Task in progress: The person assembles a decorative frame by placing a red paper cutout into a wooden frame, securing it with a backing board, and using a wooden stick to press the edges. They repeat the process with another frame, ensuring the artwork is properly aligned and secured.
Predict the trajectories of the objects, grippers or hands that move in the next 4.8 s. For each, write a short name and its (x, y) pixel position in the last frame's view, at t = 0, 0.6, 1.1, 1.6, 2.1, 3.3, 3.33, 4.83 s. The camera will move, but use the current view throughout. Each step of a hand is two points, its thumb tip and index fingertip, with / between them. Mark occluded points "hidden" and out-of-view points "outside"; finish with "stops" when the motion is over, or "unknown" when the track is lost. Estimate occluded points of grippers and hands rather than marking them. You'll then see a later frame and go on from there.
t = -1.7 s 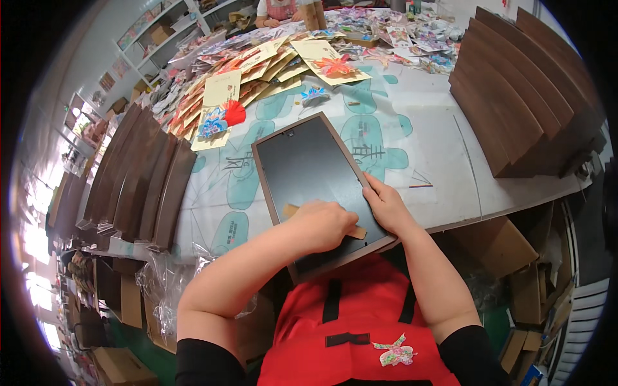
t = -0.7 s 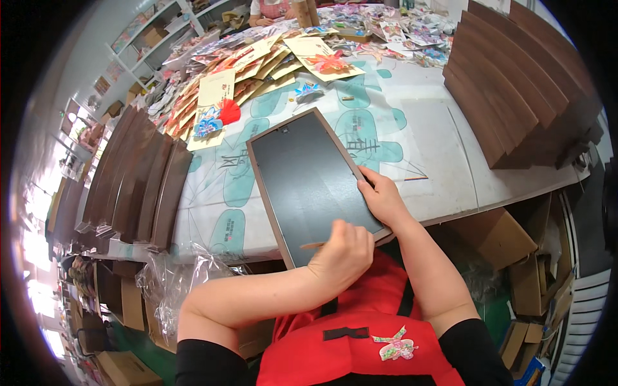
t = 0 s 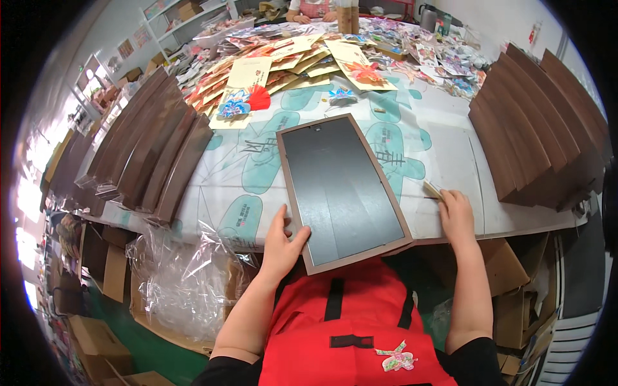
brown wooden picture frame: (340, 191) (336, 187) (338, 189) (341, 189) (342, 189) (345, 189) (347, 188) (360, 179)
black backing board: (339, 191) (338, 190) (341, 194) (342, 196) (342, 200) (333, 170) (330, 163) (241, 194)
flat wooden stick: (437, 194) (447, 208) stops
left hand: (301, 225)/(284, 203) (298, 221)/(285, 198) (296, 157)/(285, 154) (304, 129)/(294, 121) (333, 134)/(331, 121) (330, 163)/(331, 150) (327, 158)/(328, 143) (343, 150)/(359, 143)
right hand: (439, 203)/(439, 191) (379, 256)/(377, 246) (381, 186)/(387, 188) (387, 177)/(387, 181) (387, 177)/(386, 180) (381, 179)/(381, 174) (381, 180)/(382, 175) (399, 178)/(399, 173)

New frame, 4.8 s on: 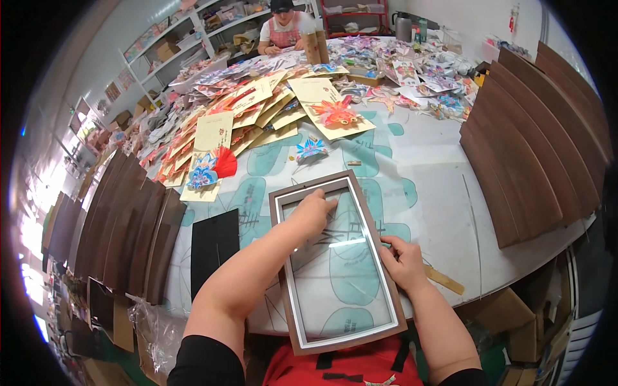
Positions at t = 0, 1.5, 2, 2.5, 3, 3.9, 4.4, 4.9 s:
cream card with red paper goldfish and tassel: (329, 107) (170, 166) (209, 279) (270, 302) (299, 322) (291, 327) (287, 328) (292, 336)
left hand: (319, 214)/(337, 203) (78, 124)/(83, 98) (75, 282)/(41, 260) (262, 337)/(251, 325) (286, 361)/(299, 360) (301, 367)/(307, 355) (296, 357)/(302, 349) (300, 356)/(300, 346)
right hand: (381, 249)/(382, 241) (398, 231)/(403, 211) (268, 331)/(257, 308) (310, 340)/(307, 320) (338, 350)/(340, 335) (310, 352)/(303, 345) stops

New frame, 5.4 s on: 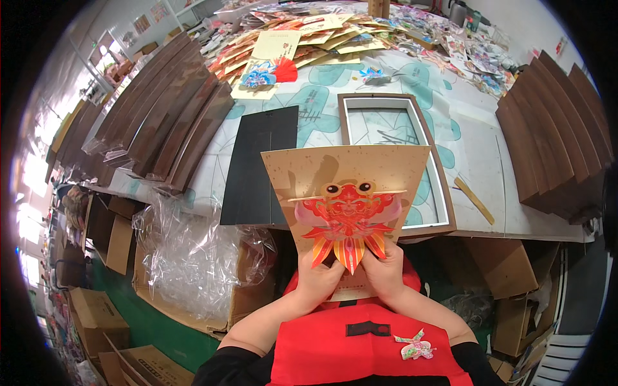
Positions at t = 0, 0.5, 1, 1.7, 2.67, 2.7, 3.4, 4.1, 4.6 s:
cream card with red paper goldfish and tassel: (348, 222) (344, 215) (347, 224) (339, 222) (345, 227) (345, 224) (370, 202) (368, 204) (358, 205)
left hand: (349, 252)/(347, 242) (346, 251)/(345, 243) (345, 255)/(342, 247) (340, 252)/(345, 256) (341, 253)/(339, 248) (341, 253)/(339, 248) (219, 254)/(215, 252) (241, 278)/(242, 277) (297, 241)/(295, 229)
right hand: (359, 245)/(356, 237) (359, 243)/(357, 237) (356, 248)/(354, 245) (353, 248)/(347, 251) (352, 250)/(346, 243) (351, 252)/(345, 243) (378, 228)/(381, 225) (371, 239)/(368, 239) (353, 285)/(349, 287)

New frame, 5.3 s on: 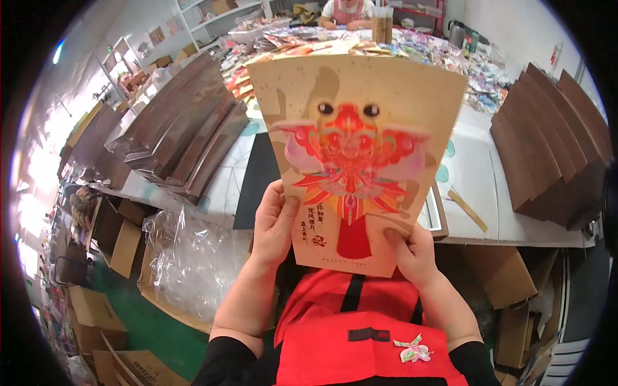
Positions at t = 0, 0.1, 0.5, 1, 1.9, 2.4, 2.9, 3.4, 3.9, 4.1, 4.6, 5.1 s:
black backing board: (263, 181) (263, 181) (263, 181) (263, 181) (263, 181) (263, 181) (263, 181) (263, 181) (263, 181) (263, 181) (275, 174) (279, 171)
cream card with red paper goldfish and tassel: (352, 172) (350, 152) (383, 111) (278, 155) (266, 202) (430, 167) (405, 186) (399, 174) (396, 175) (394, 175) (389, 176) (391, 180)
left hand: (295, 196)/(299, 179) (287, 183)/(293, 163) (325, 284)/(327, 266) (281, 214)/(253, 184) (264, 216)/(233, 183) (252, 225)/(239, 207) (248, 237)/(237, 221) (250, 239)/(239, 224) (246, 238)/(233, 225) (241, 235)/(228, 227) (241, 226)/(239, 218) (245, 229)/(246, 218)
right hand: (387, 233)/(384, 217) (392, 219)/(387, 201) (406, 183)/(403, 161) (311, 248)/(303, 202) (321, 218)/(313, 205) (481, 175)/(474, 161) (439, 176)/(433, 173) (431, 164)/(428, 162) (427, 166)/(429, 159) (426, 173)/(431, 159) (400, 205)/(408, 180) (388, 149)/(391, 133)

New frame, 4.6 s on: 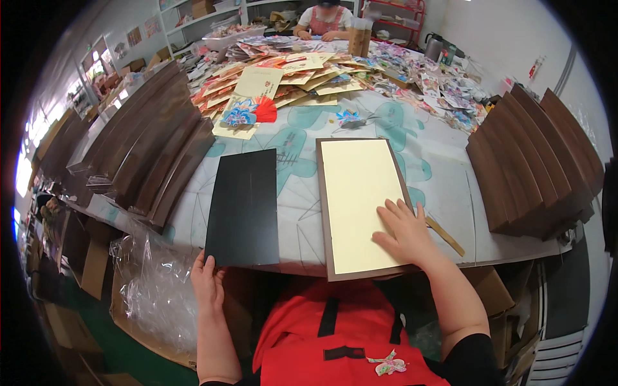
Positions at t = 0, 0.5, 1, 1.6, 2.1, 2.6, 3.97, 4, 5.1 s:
black backing board: (243, 207) (250, 203) (255, 193) (384, 205) (385, 207) (383, 205) (370, 207) (371, 206) (380, 205)
cream card with red paper goldfish and tassel: (365, 207) (366, 207) (335, 207) (335, 207) (335, 207) (335, 207) hidden hidden hidden
left hand: (210, 257)/(207, 247) (214, 260)/(214, 248) (217, 262)/(215, 245) (304, 258)/(306, 241) (287, 269)/(291, 259) (281, 270)/(284, 259) (298, 270)/(304, 260) (300, 268)/(306, 259) (351, 272)/(351, 246)
right hand: (376, 236)/(384, 208) (363, 174)/(367, 156) (364, 188)/(364, 164) (422, 214)/(417, 194) (421, 215)/(415, 196) (420, 210)/(413, 191) (400, 219)/(408, 199) (400, 220)/(408, 199) (408, 262)/(411, 233)

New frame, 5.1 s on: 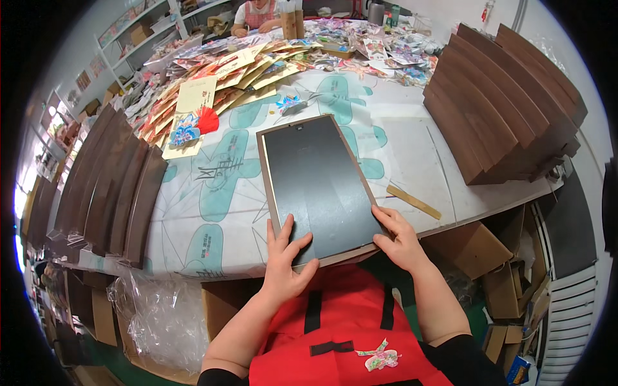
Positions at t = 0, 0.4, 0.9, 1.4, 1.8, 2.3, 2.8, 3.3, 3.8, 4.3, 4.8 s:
left hand: (316, 264)/(309, 237) (314, 258)/(314, 236) (316, 257)/(321, 241) (341, 228)/(344, 217) (337, 228)/(341, 216) (322, 175)/(321, 159) (319, 165)/(333, 142) (316, 155)/(335, 140) (316, 168)/(311, 149) (323, 172)/(321, 172) (328, 167)/(317, 168)
right hand: (377, 239)/(373, 208) (376, 242)/(372, 209) (379, 237)/(371, 205) (378, 222)/(370, 201) (358, 190)/(359, 174) (368, 188)/(362, 178) (364, 189)/(361, 179) (362, 190)/(358, 182) (345, 148)/(343, 138) (343, 146)/(338, 139) (339, 142)/(338, 138)

